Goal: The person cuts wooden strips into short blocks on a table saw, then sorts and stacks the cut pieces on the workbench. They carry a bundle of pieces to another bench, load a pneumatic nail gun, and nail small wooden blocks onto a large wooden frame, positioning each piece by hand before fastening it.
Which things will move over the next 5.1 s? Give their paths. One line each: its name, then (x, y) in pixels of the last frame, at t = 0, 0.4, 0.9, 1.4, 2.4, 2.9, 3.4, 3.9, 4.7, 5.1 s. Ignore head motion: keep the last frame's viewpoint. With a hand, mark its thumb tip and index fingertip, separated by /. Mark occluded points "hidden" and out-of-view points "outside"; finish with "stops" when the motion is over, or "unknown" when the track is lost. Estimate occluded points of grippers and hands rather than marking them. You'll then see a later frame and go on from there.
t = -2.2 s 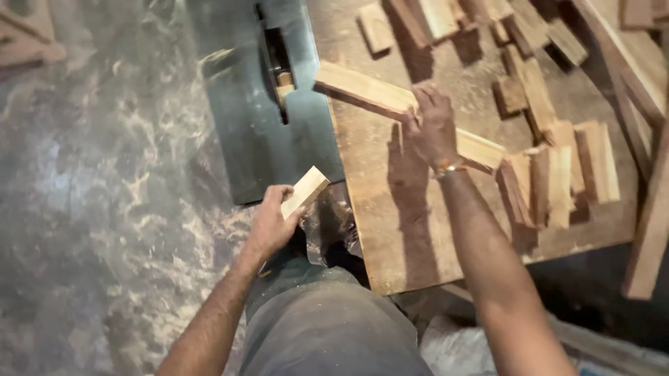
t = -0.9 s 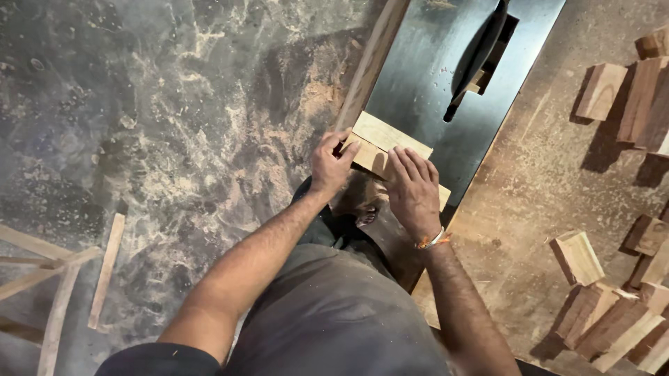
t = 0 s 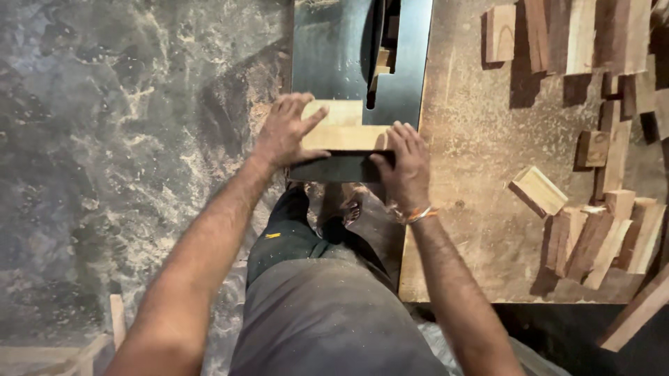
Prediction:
short pale wooden block: (333, 113) (341, 84) (340, 64) (337, 36) (368, 182) (365, 184) (386, 203) (401, 217) (333, 171) (339, 156)
medium wooden strip: (347, 138) (352, 109) (352, 88) (337, 63) (668, 243) (656, 229) (659, 243) stops
small wooden offcut: hidden hidden hidden (434, 65) (548, 148) stops
long pale wooden strip: (638, 311) (638, 311) (638, 311) (638, 311) (638, 311) (638, 311) (638, 311) outside (499, 194) (503, 189)
left hand: (330, 160)/(330, 108) (337, 128)/(340, 72) (339, 110)/(342, 49) (337, 85)/(334, 20) (378, 203)/(371, 173) (372, 205)/(363, 175) (392, 218)/(396, 191) (411, 236)/(407, 209) (335, 192)/(332, 161) (332, 177)/(336, 145)
right hand: (370, 156)/(388, 125) (396, 116)/(396, 95) (397, 90)/(395, 68) (437, 67)/(441, 51) (645, 253)/outside (645, 233)/outside (651, 268)/outside (638, 286)/(668, 300) (453, 297)/(467, 285) (452, 270)/(478, 263)

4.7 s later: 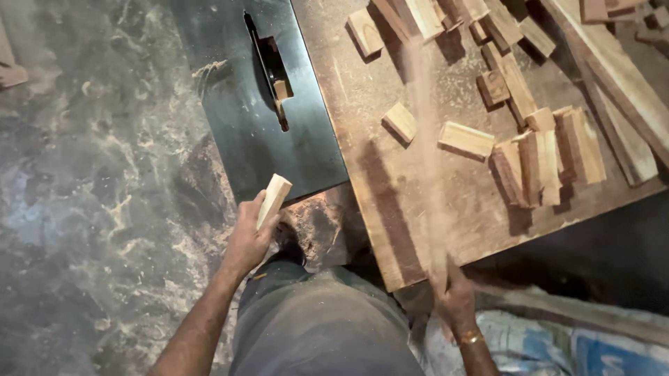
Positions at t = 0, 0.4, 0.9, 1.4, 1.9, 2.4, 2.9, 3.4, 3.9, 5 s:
short pale wooden block: (273, 201) (273, 185) (285, 173) (278, 176) (283, 174) (290, 171) (265, 172) (265, 152) (261, 122) (256, 96)
long pale wooden strip: (429, 162) (423, 156) (394, 156) (345, 172) (339, 170) (342, 168) (324, 163) (323, 152) (317, 119) (316, 93)
left hand: (275, 218)/(263, 191) (269, 206)/(261, 176) (279, 198)/(276, 172) (253, 224)/(241, 210) (289, 220)/(272, 169) (290, 211)/(279, 167) (266, 213)/(252, 170) (263, 191)/(252, 144) (262, 161)/(249, 113) (257, 136)/(246, 86)
right hand: (432, 273)/(442, 257) (418, 248)/(440, 232) (343, 217)/(359, 218) (302, 195)/(297, 198) (298, 187)/(293, 204) (349, 172)/(359, 153) (353, 168)/(339, 142) (352, 159)/(335, 135) (347, 123)/(330, 102) (343, 98)/(324, 75)

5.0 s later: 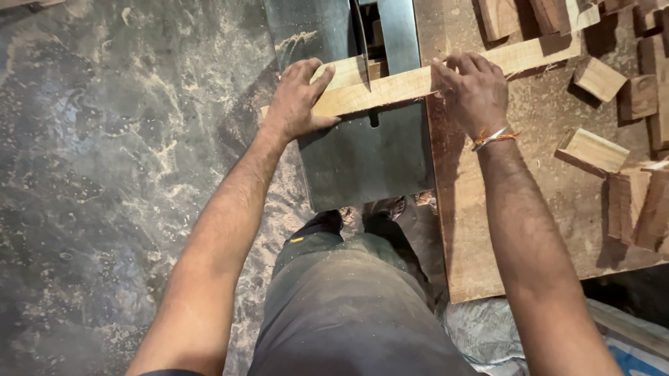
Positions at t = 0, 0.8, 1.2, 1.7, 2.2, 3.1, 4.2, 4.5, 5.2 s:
short pale wooden block: (342, 73) (329, 37) (298, 113) (311, 164) (322, 153) (343, 108) (341, 83) (341, 81) (340, 73)
long pale wooden strip: (420, 82) (491, 58) (506, 139) (509, 148) stops
short pale wooden block: hidden (331, 65) (305, 138) (335, 185) (322, 182) (355, 134) (353, 109) (352, 107) (352, 100)
left hand: (337, 122)/(335, 63) (334, 88)/(322, 19) (310, 159)/(287, 113) (317, 191)/(334, 162) (310, 181)/(298, 154) (337, 153)/(334, 107) (334, 132)/(331, 82) (333, 130)/(332, 78) (334, 121)/(333, 67)
right hand: (445, 87)/(430, 57) (452, 53)/(450, 33) (477, 160)/(468, 132) (325, 220)/(357, 164) (346, 199)/(345, 148) (396, 148)/(396, 135) (403, 113)/(394, 86) (403, 112)/(394, 92) (394, 99)/(389, 82)

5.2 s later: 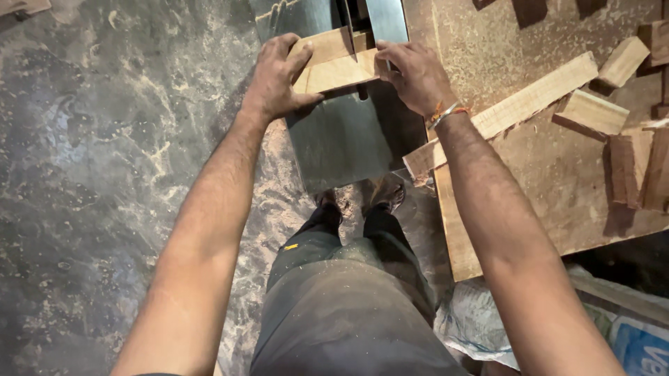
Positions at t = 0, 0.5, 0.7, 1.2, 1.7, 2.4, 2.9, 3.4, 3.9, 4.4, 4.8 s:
short pale wooden block: (325, 47) (328, 58) (324, 45) (324, 39) (320, 26) (300, 97) (442, 171) (469, 183) (475, 178) (486, 160) (479, 163)
short pale wooden block: (339, 73) (341, 86) (336, 72) (334, 67) (327, 56) (315, 115) (484, 199) (574, 192) (536, 170) (546, 172) (551, 177)
small wooden offcut: hidden hidden hidden hidden (367, 45) outside outside stops
left hand: (322, 98)/(316, 40) (328, 108)/(320, 53) (323, 97)/(318, 41) (325, 92)/(316, 31) (325, 80)/(315, 15) (321, 137)/(287, 95) (437, 192)/(423, 158) (461, 203)/(452, 171) (472, 197)/(462, 168) (481, 181)/(467, 154) (474, 183)/(463, 156)
right hand: (381, 70)/(374, 51) (382, 77)/(379, 65) (379, 66)/(377, 52) (380, 63)/(376, 47) (377, 43)/(371, 32) (489, 108)/(497, 105) (496, 192)/(491, 173) (576, 188)/(588, 168) (538, 165)/(541, 151) (531, 169)/(558, 152) (606, 170)/(648, 160)

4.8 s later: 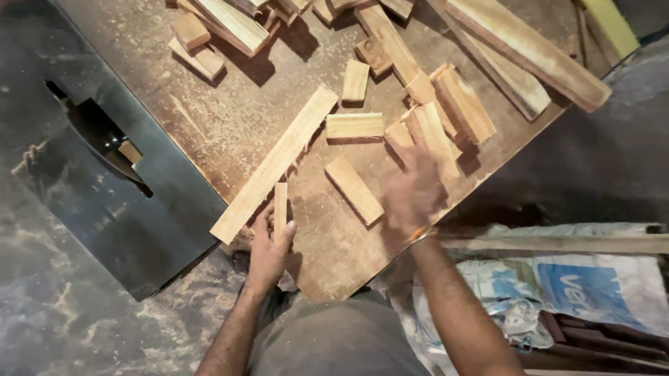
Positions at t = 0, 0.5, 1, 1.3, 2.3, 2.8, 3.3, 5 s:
short pale wooden block: (280, 209) (281, 209) (272, 202) (274, 204) (363, 170) (357, 173) (359, 192) (357, 165)
long pale wooden strip: (275, 164) (275, 164) (275, 164) (275, 164) (290, 161) (296, 179) (309, 172) (525, 24)
short pale wooden block: (354, 190) (354, 190) (341, 184) (346, 184) (358, 179) (358, 179) (358, 179) hidden
left hand: (292, 225)/(277, 203) (291, 228)/(277, 207) (285, 218)/(269, 197) (281, 220)/(274, 204) (277, 217)/(254, 192) (289, 227)/(285, 210) (303, 258)/(292, 232) (366, 166)/(329, 177)
right hand: (389, 167)/(408, 149) (415, 156)/(439, 124) (325, 184)/(328, 161) (336, 195)/(345, 165) (359, 195)/(367, 163) (351, 193)/(359, 162) (288, 230)/(307, 193) unknown

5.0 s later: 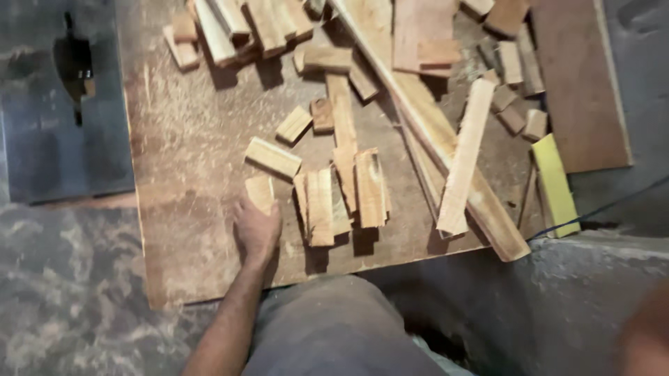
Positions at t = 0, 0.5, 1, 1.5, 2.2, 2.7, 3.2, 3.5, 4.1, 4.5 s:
short pale wooden block: (260, 195) (262, 204) (264, 211) (264, 211) (264, 211) (264, 211) (264, 211) (264, 211) (264, 211) hidden
medium wooden strip: (370, 188) (370, 188) (370, 198) (374, 220) (374, 226) (371, 237) (375, 249) (314, 250) (37, 329) outside
bundle of wooden blocks: (341, 196) (341, 196) (344, 205) (349, 224) (349, 229) (343, 237) (337, 247) (277, 256) (20, 351) outside
left hand: (278, 204)/(242, 195) (287, 208)/(252, 194) (332, 212)/(311, 208) (335, 224)/(311, 212) (327, 234)/(316, 213) (321, 237)/(319, 211) (292, 253)/(305, 223) (229, 277)/(241, 234) outside/(17, 330) outside

